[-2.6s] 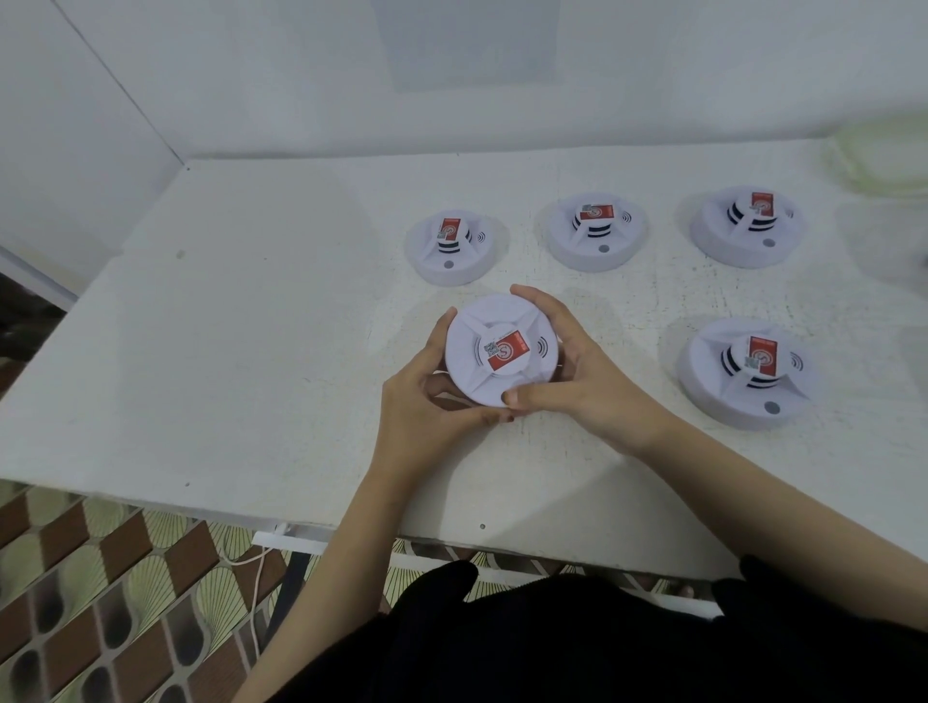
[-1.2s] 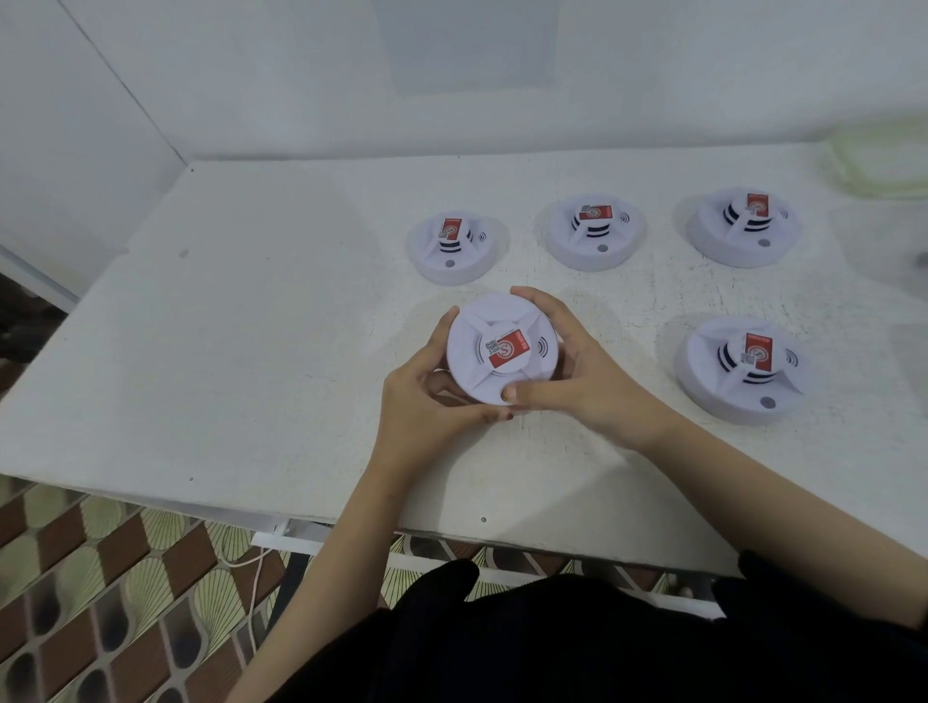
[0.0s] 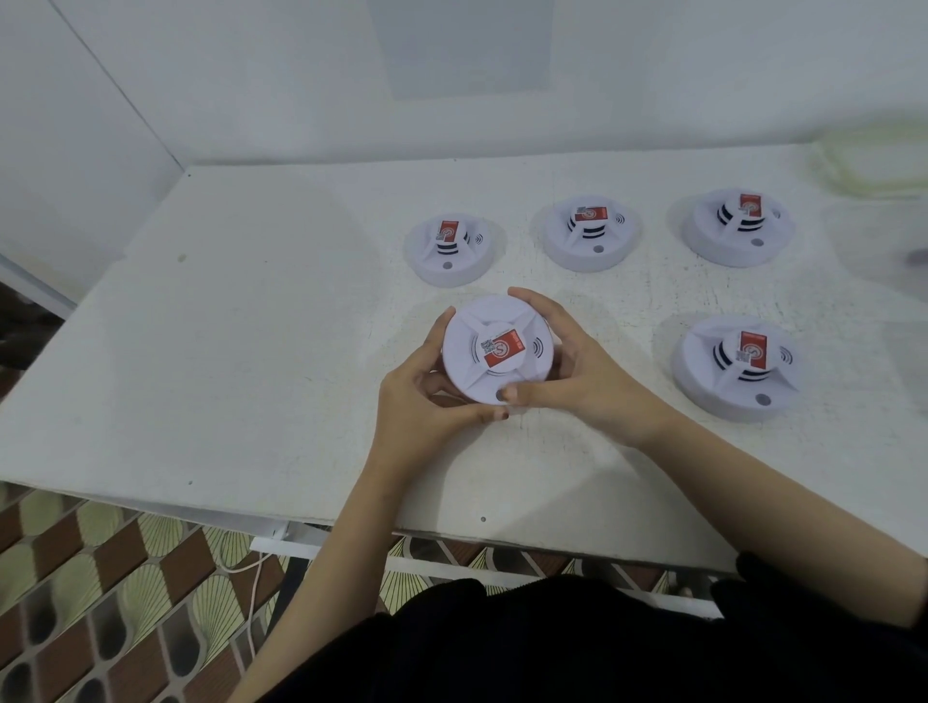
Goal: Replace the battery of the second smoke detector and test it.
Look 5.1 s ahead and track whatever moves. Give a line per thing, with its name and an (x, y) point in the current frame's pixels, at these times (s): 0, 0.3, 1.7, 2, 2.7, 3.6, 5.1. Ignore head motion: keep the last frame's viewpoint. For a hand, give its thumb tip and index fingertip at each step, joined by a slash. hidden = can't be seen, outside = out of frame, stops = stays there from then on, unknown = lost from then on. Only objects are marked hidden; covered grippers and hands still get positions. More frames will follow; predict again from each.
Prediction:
left hand: (510, 403)/(466, 315) (499, 414)/(459, 314) stops

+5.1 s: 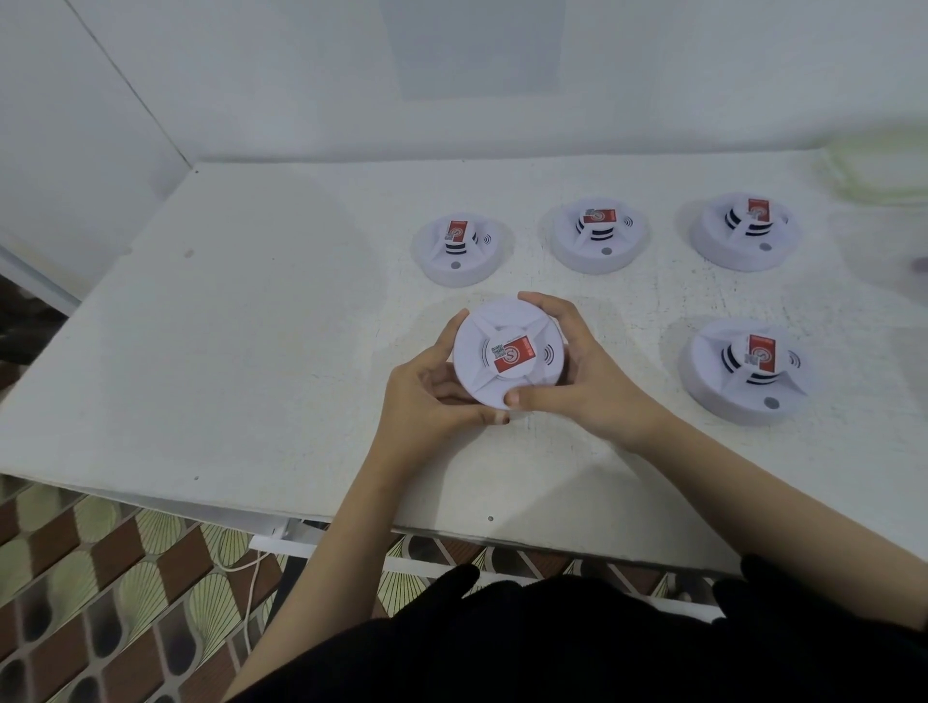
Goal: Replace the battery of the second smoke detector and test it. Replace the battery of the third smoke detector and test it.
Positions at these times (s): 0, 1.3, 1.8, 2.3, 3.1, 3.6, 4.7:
left hand: (506, 416)/(475, 323) (500, 415)/(463, 316) (501, 413)/(464, 316) (499, 412)/(464, 316) (522, 415)/(483, 323) (534, 418)/(502, 339) (747, 250)/(727, 187)
right hand: (505, 402)/(516, 304) (537, 385)/(517, 293) (537, 385)/(517, 294) (529, 386)/(522, 293) (542, 390)/(545, 305) (548, 390)/(545, 321) (763, 276)/(779, 192)

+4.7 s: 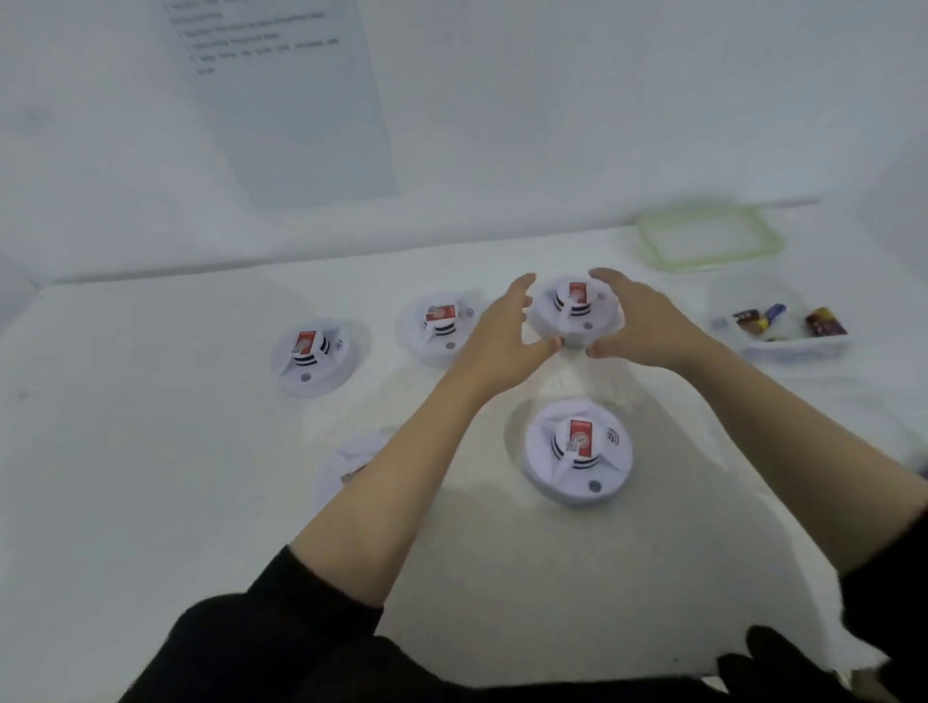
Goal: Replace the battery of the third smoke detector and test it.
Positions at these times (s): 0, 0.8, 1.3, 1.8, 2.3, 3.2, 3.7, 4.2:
white round smoke detector: (574, 309) (608, 256) (598, 289) (583, 408) (561, 464) (565, 490) (594, 468) (622, 450)
white detector mounting plate: hidden hidden (607, 289) (583, 403) (563, 453) (568, 479) (593, 458) (624, 442)
left hand: (560, 338)/(539, 282) (602, 311)/(542, 226) (609, 354)/(570, 227) (590, 487)/(568, 338) (553, 539)/(549, 393) (563, 562)/(563, 420) (586, 533)/(598, 405) (617, 515)/(626, 393)
right hand: (588, 353)/(590, 276) (649, 236)/(593, 236) (623, 287)/(618, 231) (602, 393)/(582, 356) (569, 524)/(530, 425) (588, 533)/(569, 450) (608, 512)/(594, 416) (649, 493)/(640, 403)

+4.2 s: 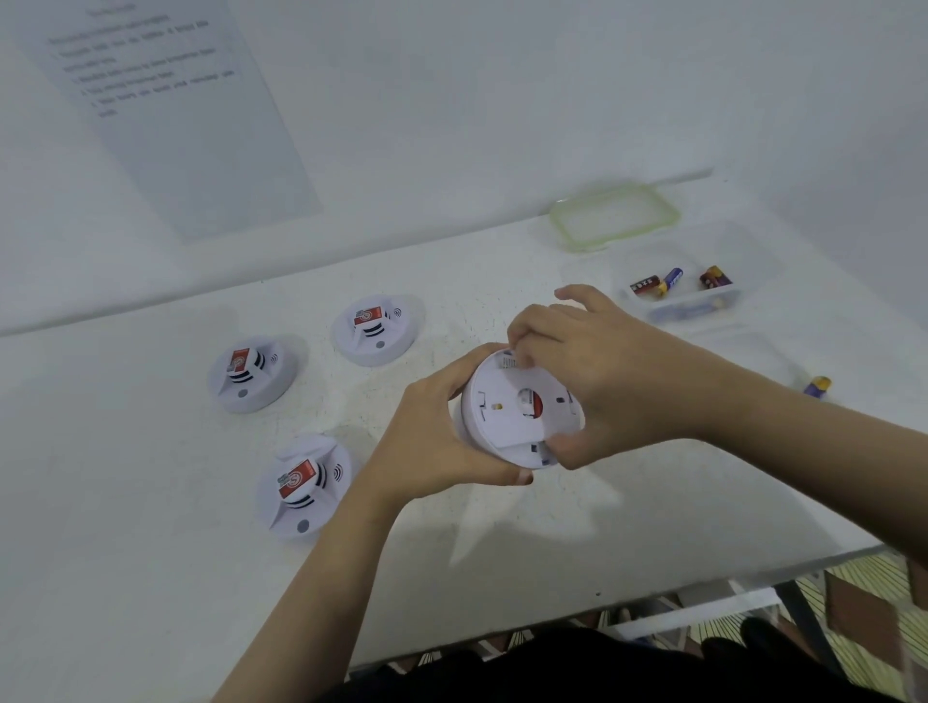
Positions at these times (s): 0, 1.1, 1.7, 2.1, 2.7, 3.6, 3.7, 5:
white round smoke detector: (518, 409) (532, 371) (487, 340) (545, 319) (673, 287) (729, 280) (724, 282) (743, 293)
white detector mounting plate: (528, 404) (539, 364) (577, 369) (612, 346) stops
black Eveready AA battery: hidden hidden (506, 341) (563, 324) (671, 296) (719, 290) (717, 290) (747, 387)
red AA battery: hidden hidden (500, 336) (559, 316) (683, 283) (737, 279) (732, 280) (754, 292)
left hand: (525, 470)/(521, 359) (547, 423)/(533, 333) (514, 390)/(473, 301) (566, 375)/(525, 274) (694, 343)/(657, 237) (749, 336)/(722, 225) (747, 337)/(711, 227) (786, 352)/(725, 242)
right hand: (543, 443)/(535, 367) (549, 387)/(510, 330) (574, 377)/(555, 335) (594, 299)/(577, 270) (695, 285)/(696, 254) (756, 279)/(755, 246) (754, 279)/(750, 248) (768, 309)/(746, 238)

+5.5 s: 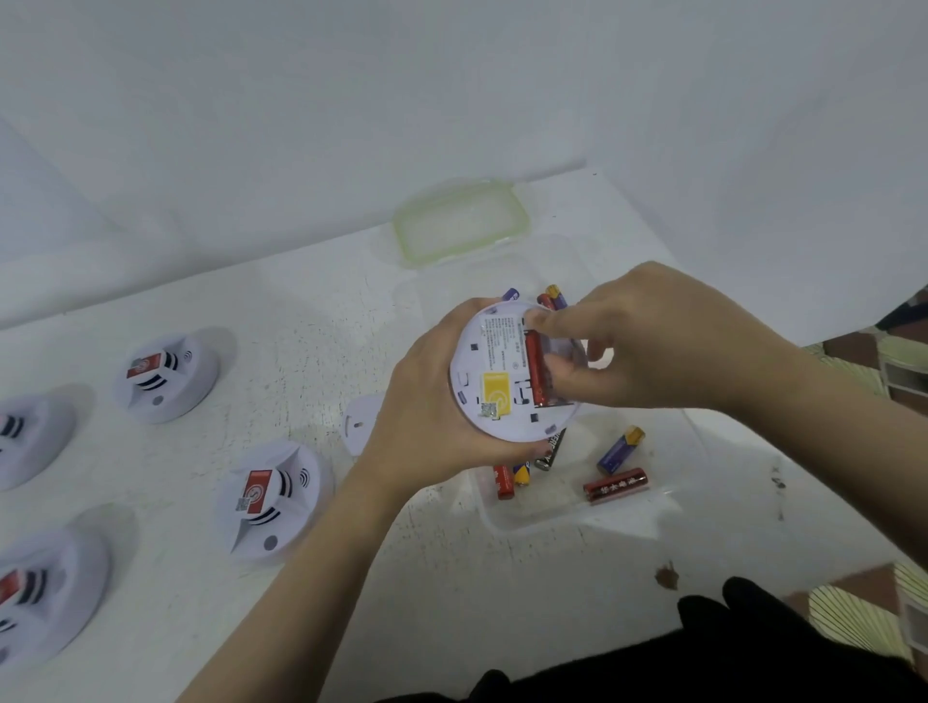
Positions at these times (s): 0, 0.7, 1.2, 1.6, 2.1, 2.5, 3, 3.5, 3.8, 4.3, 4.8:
white round smoke detector: (515, 371) (509, 361) (497, 356) (481, 353) (434, 304) (410, 274) (417, 282) (445, 286) (443, 291) (434, 276) (423, 264)
red AA battery: (536, 367) (528, 358) (526, 357) (526, 356) (571, 493) stops
blue and yellow AA battery: (509, 296) (509, 296) (509, 296) (509, 296) (509, 296) (502, 304) (491, 244) (479, 265) (480, 283) (475, 271) (455, 251)
left hand: (556, 429)/(530, 303) (550, 422)/(526, 302) (538, 411)/(502, 300) (514, 413)/(469, 291) (480, 359)/(403, 254) (459, 319)/(373, 237) (459, 330)/(386, 242) (486, 332)/(426, 234) (483, 335)/(428, 235) (478, 313)/(403, 220) (462, 304)/(388, 227)
right hand: (547, 362)/(536, 345) (543, 388)/(520, 321) (532, 397)/(515, 339) (544, 359)/(515, 341) (539, 337)/(520, 341) (501, 295)/(477, 291) (497, 246)/(468, 216) (480, 259)/(447, 214) (483, 267)/(454, 240) (490, 247)/(451, 233) (544, 283)/(528, 270)

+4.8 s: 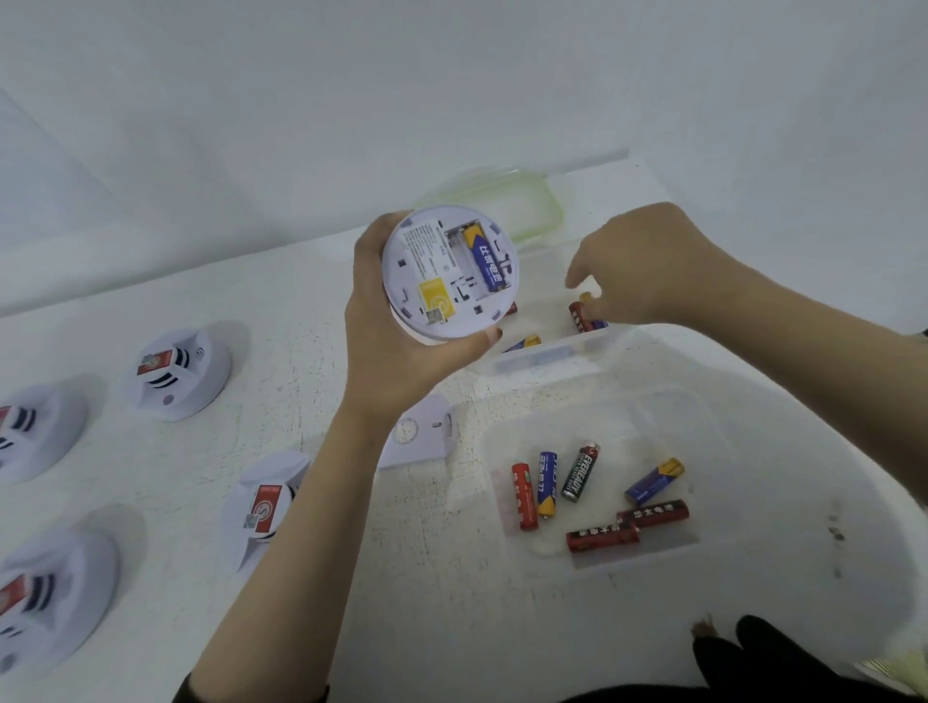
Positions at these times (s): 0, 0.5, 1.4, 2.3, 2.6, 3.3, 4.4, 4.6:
white round smoke detector: (450, 272) (452, 282) (468, 319) (293, 409) (228, 435) (119, 502) (92, 530) (71, 538)
white detector mounting plate: (412, 432) (412, 432) (412, 432) (412, 432) (412, 432) (349, 413) (81, 538) (54, 548)
blue and yellow AA battery: (484, 257) (483, 267) (502, 297) (268, 411) (196, 444) (61, 536) hidden hidden
blue and yellow AA battery: (593, 310) (578, 310) (471, 313) (193, 441) (120, 468) outside hidden hidden
left hand: (492, 320)/(413, 229) (493, 326)/(419, 237) (509, 372)/(435, 266) (340, 488)/(250, 309) (285, 519)/(189, 374) (175, 590)/(117, 435) (165, 606)/(32, 477) (137, 625)/(33, 462)
right hand: (581, 293)/(562, 277) (570, 295)/(564, 294) (497, 331)/(475, 307) (318, 429)/(304, 302) (275, 383)/(278, 331) (318, 443)/(348, 374) (57, 596)/(23, 472) (34, 611)/outside

